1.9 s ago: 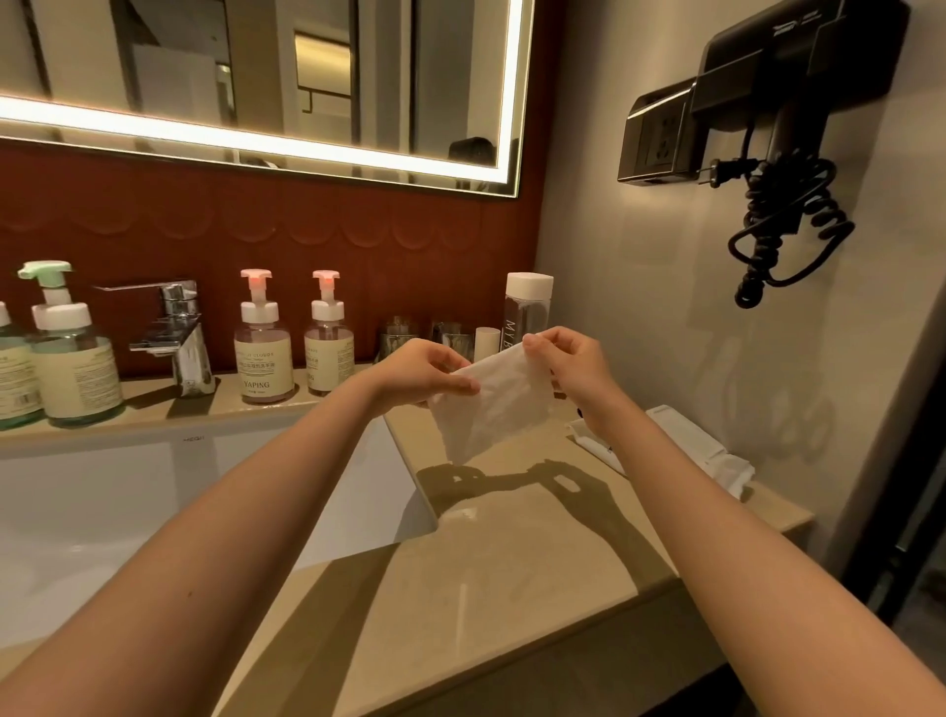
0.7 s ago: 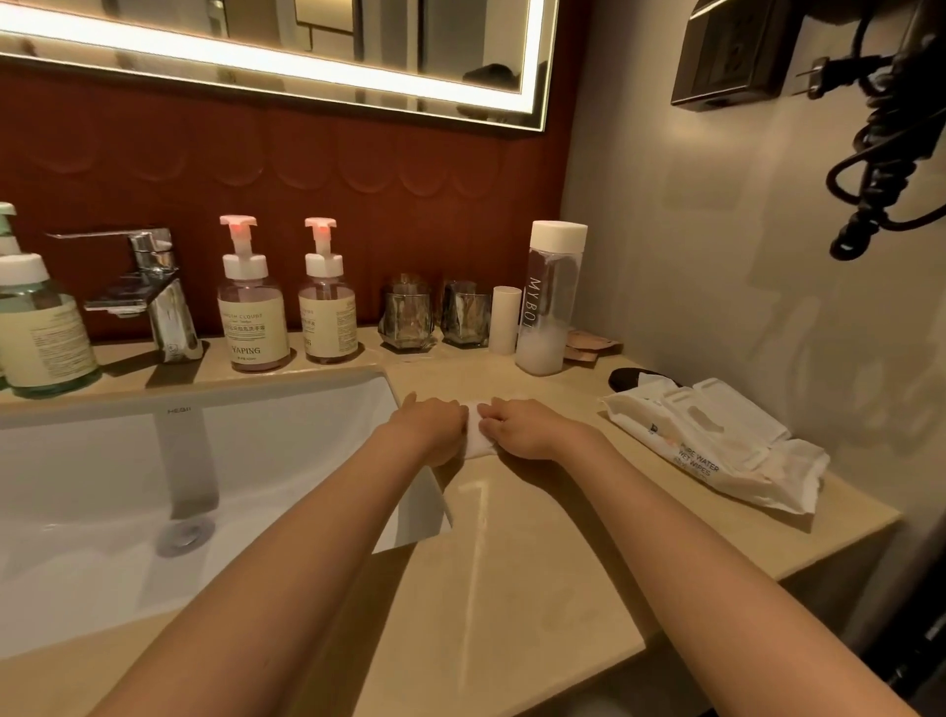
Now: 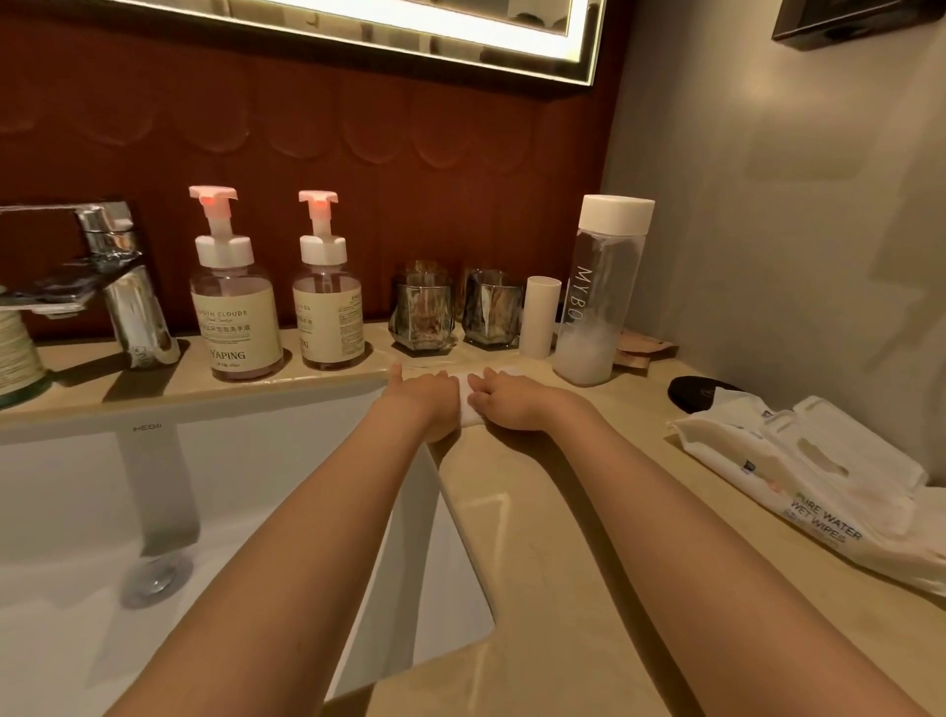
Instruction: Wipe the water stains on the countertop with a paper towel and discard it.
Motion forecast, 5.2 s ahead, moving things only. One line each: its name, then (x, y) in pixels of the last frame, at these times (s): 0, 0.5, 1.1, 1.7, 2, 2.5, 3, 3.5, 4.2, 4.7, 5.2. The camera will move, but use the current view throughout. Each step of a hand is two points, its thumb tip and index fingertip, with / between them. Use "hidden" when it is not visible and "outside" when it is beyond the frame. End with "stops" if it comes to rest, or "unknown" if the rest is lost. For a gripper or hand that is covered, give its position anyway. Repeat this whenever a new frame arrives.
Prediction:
white paper towel: (467, 402) (505, 424) (601, 466) (537, 522) (539, 536) (695, 548) (662, 589) (644, 631) outside outside outside
left hand: (449, 404)/(451, 381) (490, 427)/(493, 397) (585, 472)/(573, 440) (512, 521)/(516, 476) (514, 538)/(513, 487) (669, 558)/(651, 499) (649, 596)/(635, 527) (624, 643)/(603, 558) outside/(682, 623) outside/(474, 625) outside/(271, 705)
right hand: (472, 392)/(468, 376) (510, 418)/(507, 391) (602, 459)/(593, 423) (536, 505)/(536, 469) (539, 524)/(538, 473) (685, 530)/(677, 479) (656, 570)/(653, 506) (638, 615)/(630, 538) outside/(702, 605) outside/(506, 600) outside/(318, 666)

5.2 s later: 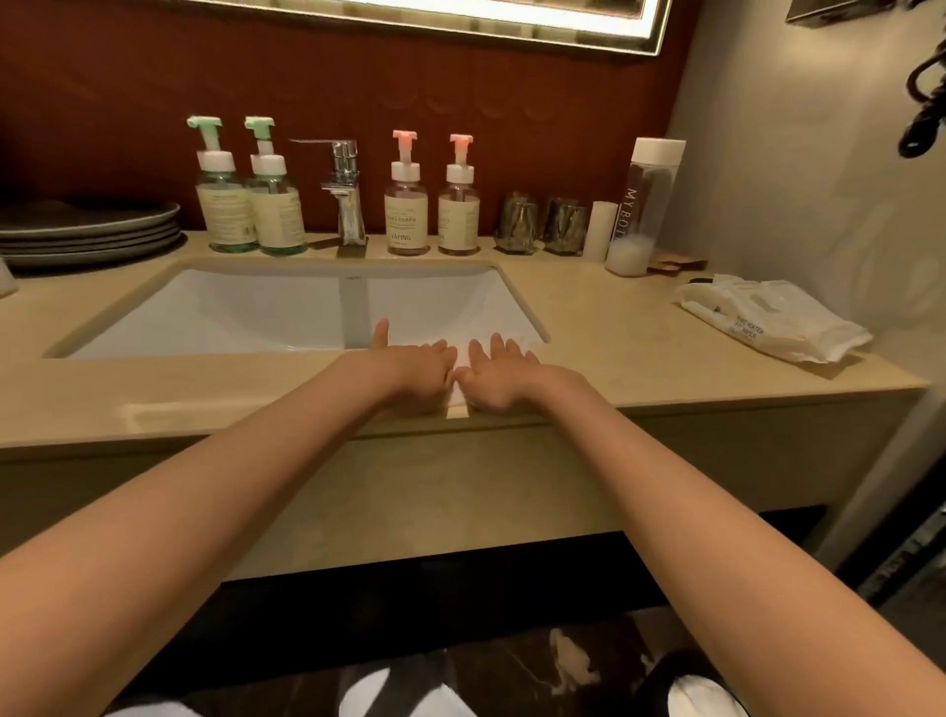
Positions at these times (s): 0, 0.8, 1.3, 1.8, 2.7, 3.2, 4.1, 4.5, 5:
white paper towel: (457, 378) (414, 376) (354, 369) (260, 378) (66, 386) outside outside outside (6, 309)
left hand: (449, 369)/(455, 343) (397, 386)/(418, 349) (337, 385)/(362, 347) (236, 404)/(267, 358) (40, 422)/(66, 367) outside outside outside outside/(4, 311)
right hand: (458, 366)/(472, 337) (410, 384)/(429, 344) (354, 385)/(370, 340) (246, 399)/(275, 351) (44, 408)/(79, 359) outside outside outside outside

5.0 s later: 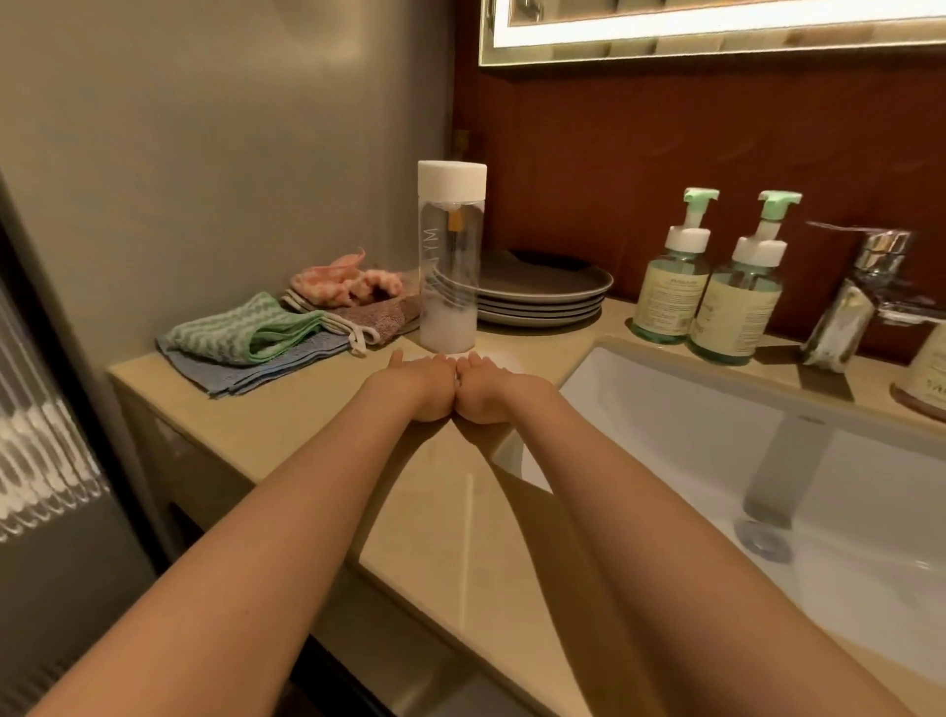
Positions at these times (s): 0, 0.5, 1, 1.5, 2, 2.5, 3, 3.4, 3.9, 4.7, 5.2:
white paper towel: (463, 365) (521, 354) (509, 377) (464, 422) (496, 506) (735, 606) outside outside hidden hidden hidden
left hand: (451, 387)/(459, 363) (514, 377)/(517, 351) (499, 403)/(505, 369) (453, 453)/(455, 405) (467, 549)/(494, 469) (729, 627)/(734, 551) outside outside unknown
right hand: (450, 396)/(450, 357) (511, 379)/(508, 348) (501, 407)/(499, 365) (449, 455)/(460, 405) (496, 546)/(496, 468) (748, 642)/(728, 546) outside outside unknown

